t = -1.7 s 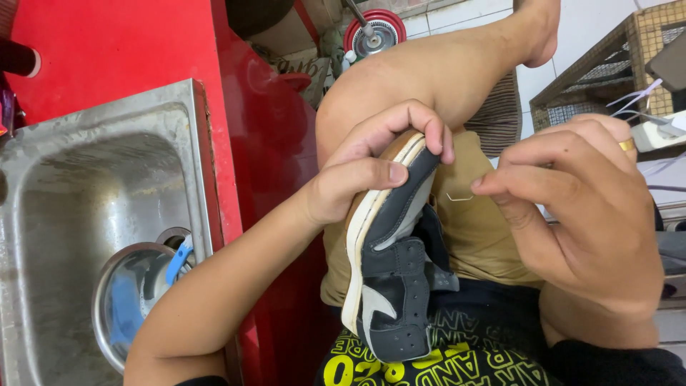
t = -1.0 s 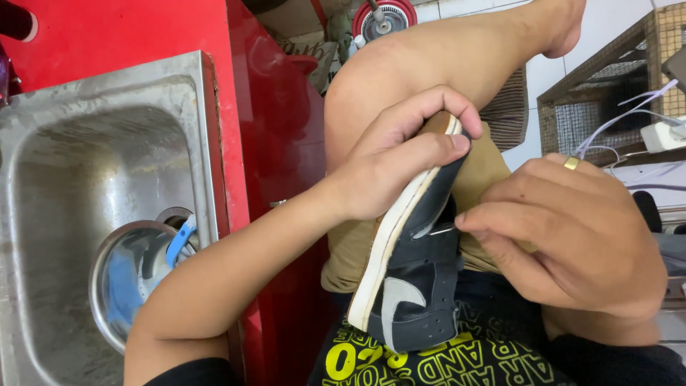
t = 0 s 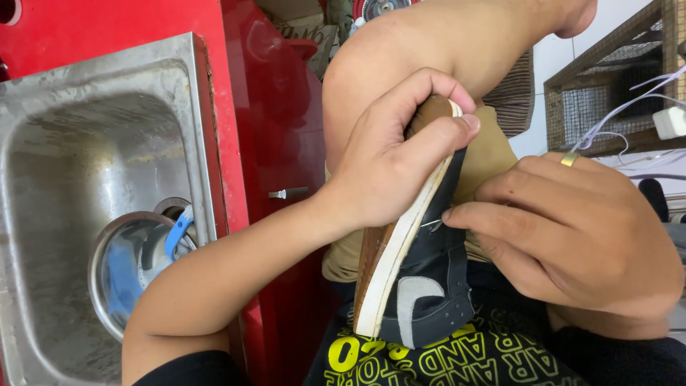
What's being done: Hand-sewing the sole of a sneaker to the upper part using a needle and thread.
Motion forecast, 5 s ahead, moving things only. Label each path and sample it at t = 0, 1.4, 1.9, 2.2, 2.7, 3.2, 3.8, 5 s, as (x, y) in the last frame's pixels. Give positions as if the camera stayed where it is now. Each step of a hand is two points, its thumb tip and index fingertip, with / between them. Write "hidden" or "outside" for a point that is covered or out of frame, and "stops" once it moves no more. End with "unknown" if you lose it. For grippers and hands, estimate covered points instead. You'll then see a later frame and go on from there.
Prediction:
thin metal hooked needle tool: (434, 223) (433, 240) (438, 244) (442, 246) (435, 238) (429, 235) (430, 235) (445, 235)
left hand: (469, 118)/(468, 117) (470, 119)/(466, 115) (450, 108)/(446, 106) (438, 102)/(437, 100) stops
right hand: (474, 219)/(450, 210) (477, 233)/(450, 226) (486, 247)/(455, 238) (487, 252)/(459, 240) (483, 240)/(451, 231) (468, 240)/(446, 228) (471, 248)/(446, 229) (486, 253)/(461, 233)

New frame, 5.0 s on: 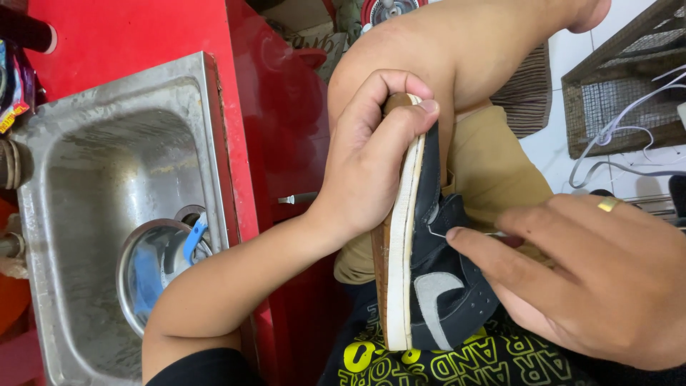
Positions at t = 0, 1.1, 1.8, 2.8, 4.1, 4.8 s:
thin metal hooked needle tool: (442, 236) (434, 220) (426, 246) (425, 260) stops
right hand: (483, 253)/(457, 234) (477, 237)/(446, 221) (460, 250)/(445, 240) (463, 268)/(446, 256) (463, 266)/(444, 254) (477, 264)/(445, 251)

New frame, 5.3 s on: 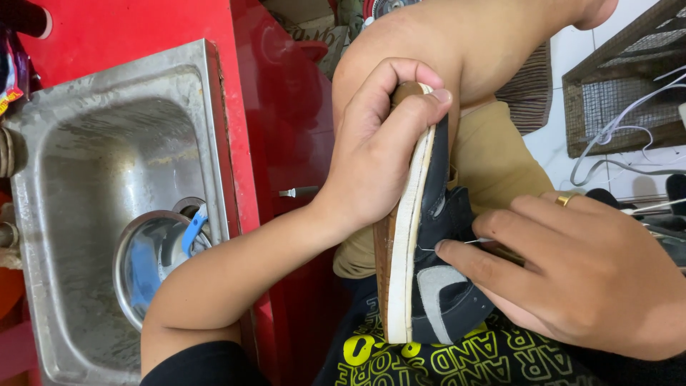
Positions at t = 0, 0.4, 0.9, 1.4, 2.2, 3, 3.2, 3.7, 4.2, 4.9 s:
thin metal hooked needle tool: (431, 250) (427, 246) (423, 242) (421, 244) (435, 222) (430, 209) stops
right hand: (469, 256)/(451, 245) (476, 254)/(444, 235) (475, 251)/(441, 234) (474, 259)/(438, 243) (478, 227)/(456, 210) (478, 219)/(448, 201) stops

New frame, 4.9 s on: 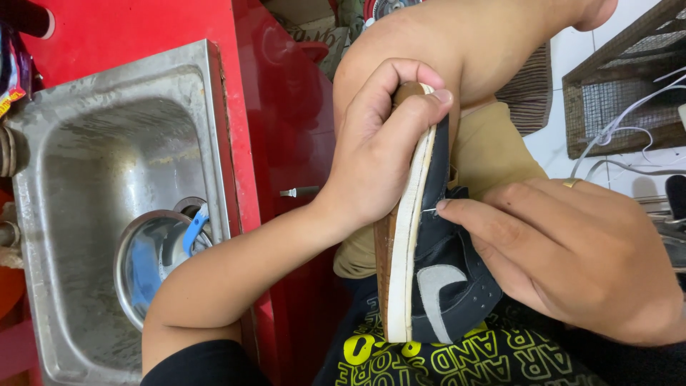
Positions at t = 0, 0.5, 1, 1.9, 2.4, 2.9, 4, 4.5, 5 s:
thin metal hooked needle tool: (431, 210) (429, 211) (431, 212) (427, 218) (434, 212) (428, 212) (442, 224) (447, 195) (446, 197)
right hand: (477, 215)/(448, 203) (480, 218)/(447, 205) (483, 219)/(446, 205) (480, 223)/(441, 209) (485, 212)/(450, 203) (480, 216)/(444, 204) (436, 239)/(446, 205) (452, 188)/(455, 184) (452, 189)/(455, 183)

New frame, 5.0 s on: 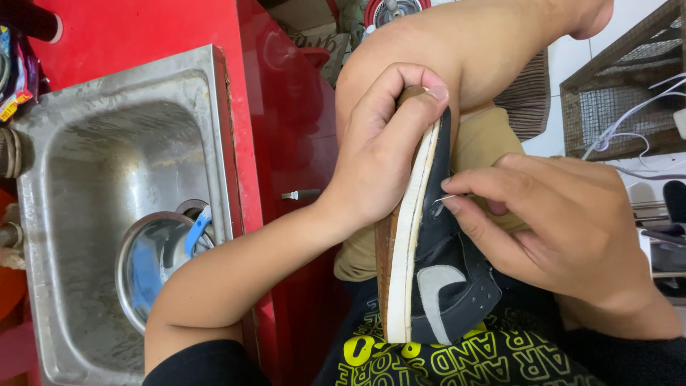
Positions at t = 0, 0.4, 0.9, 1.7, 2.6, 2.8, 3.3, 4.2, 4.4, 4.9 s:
black sneaker with white sole: (421, 231) (421, 231) (421, 231) (421, 232) (423, 232) (424, 232) (428, 233) (437, 234) (439, 237) (442, 239)
thin metal hooked needle tool: (446, 197) (445, 197) (445, 197) (445, 196) (467, 164) (468, 162) (474, 145) (489, 188) (492, 195) (472, 193)
left hand: (435, 94)/(440, 102) (431, 92)/(440, 101) (431, 91)/(440, 102) (431, 88)/(438, 102) (430, 90)/(438, 104) (432, 91)/(441, 104) (439, 93)/(446, 107) (454, 162)/(486, 150) (458, 172)/(502, 154) (456, 180)/(490, 140)
right hand: (451, 190)/(454, 184) (450, 190)/(453, 185) (450, 190)/(453, 185) (451, 192)/(453, 185) (450, 175)/(453, 116) (448, 176)/(452, 124) (464, 150)/(455, 118) (519, 176)/(513, 177) (522, 185)/(514, 183) (502, 196)/(494, 187)

